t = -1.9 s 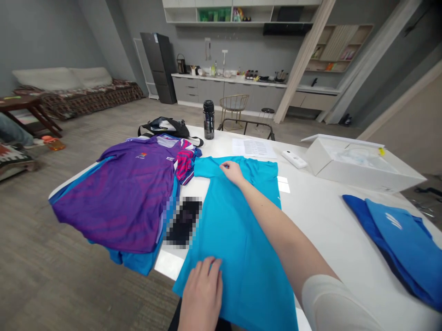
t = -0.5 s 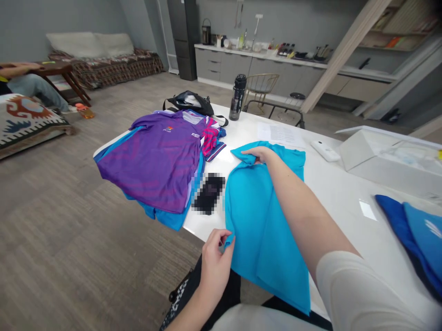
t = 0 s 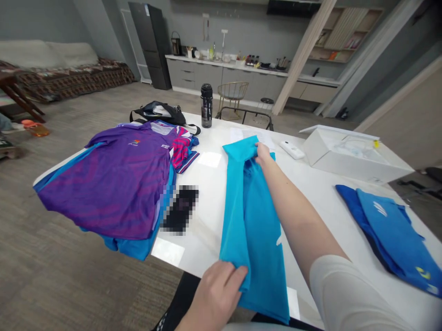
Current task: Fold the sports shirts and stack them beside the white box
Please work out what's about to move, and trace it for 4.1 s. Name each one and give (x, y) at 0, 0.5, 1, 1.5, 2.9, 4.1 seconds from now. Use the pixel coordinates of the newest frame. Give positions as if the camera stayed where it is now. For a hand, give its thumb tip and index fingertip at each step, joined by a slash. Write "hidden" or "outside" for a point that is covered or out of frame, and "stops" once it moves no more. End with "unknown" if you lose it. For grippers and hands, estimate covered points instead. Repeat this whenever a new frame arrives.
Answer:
left hand: (232, 278)/(244, 270) (237, 283)/(247, 275) (243, 290)/(248, 287) (251, 309)/(252, 294) (265, 211)/(258, 192) (233, 303)/(251, 296)

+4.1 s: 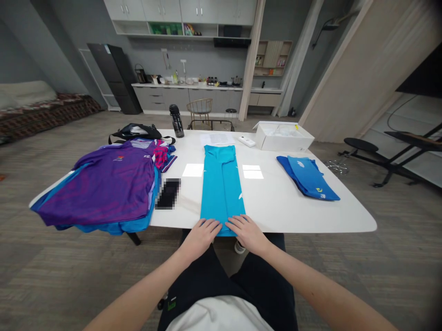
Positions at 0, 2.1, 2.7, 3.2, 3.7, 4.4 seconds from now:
turquoise shirt with white print: (222, 187) (222, 163) (241, 141) (320, 164) (304, 178) (305, 177)
left hand: (213, 234)/(224, 226) (212, 145)/(209, 145) (228, 127)/(226, 125) (293, 128)/(285, 125) (289, 154)/(287, 154) (283, 153)/(281, 151)

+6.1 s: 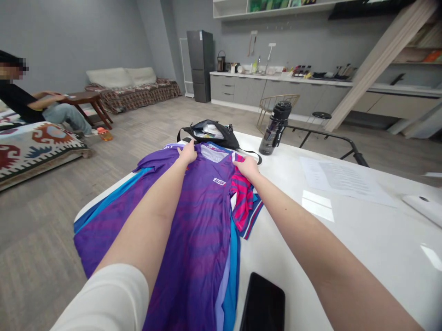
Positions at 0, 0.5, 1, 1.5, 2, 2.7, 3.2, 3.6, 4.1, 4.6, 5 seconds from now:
purple jersey with pink sleeve: (183, 225) (181, 227) (178, 245) hidden hidden hidden (373, 325) outside outside outside (368, 323)
left hand: (195, 152)/(196, 143) (194, 147)/(196, 144) (173, 152)/(179, 147) unknown
right hand: (233, 161)/(237, 163) (241, 158)/(239, 155) (238, 178)/(241, 179) unknown

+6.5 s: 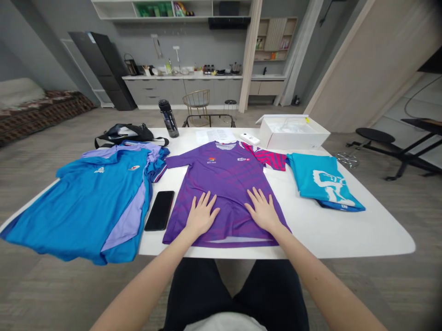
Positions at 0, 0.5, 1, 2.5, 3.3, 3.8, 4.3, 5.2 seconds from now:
purple jersey with pink sleeve: (227, 188) (227, 188) (226, 190) (226, 198) stops
left hand: (219, 208)/(217, 194) (200, 248)/(204, 231) (186, 240)/(189, 239) (195, 216)/(199, 206) (176, 159)/(172, 161) (210, 157)/(209, 154) (217, 152)/(214, 145) (196, 158)/(191, 154)
right hand: (246, 203)/(247, 191) (264, 244)/(260, 236) (269, 241)/(266, 240) (267, 210)/(265, 208) (261, 156)/(266, 152) (239, 153)/(242, 150) (235, 150)/(237, 146) (244, 158)/(248, 152)

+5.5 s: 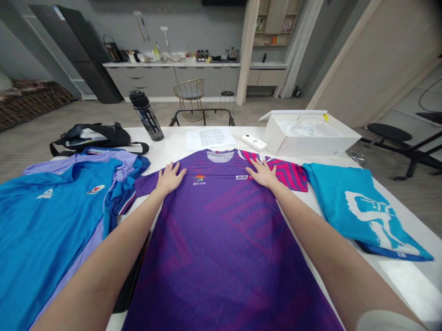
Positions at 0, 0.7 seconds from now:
left hand: (185, 169)/(178, 163) (173, 174)/(171, 166)
right hand: (247, 167)/(251, 159) (284, 167)/(283, 161)

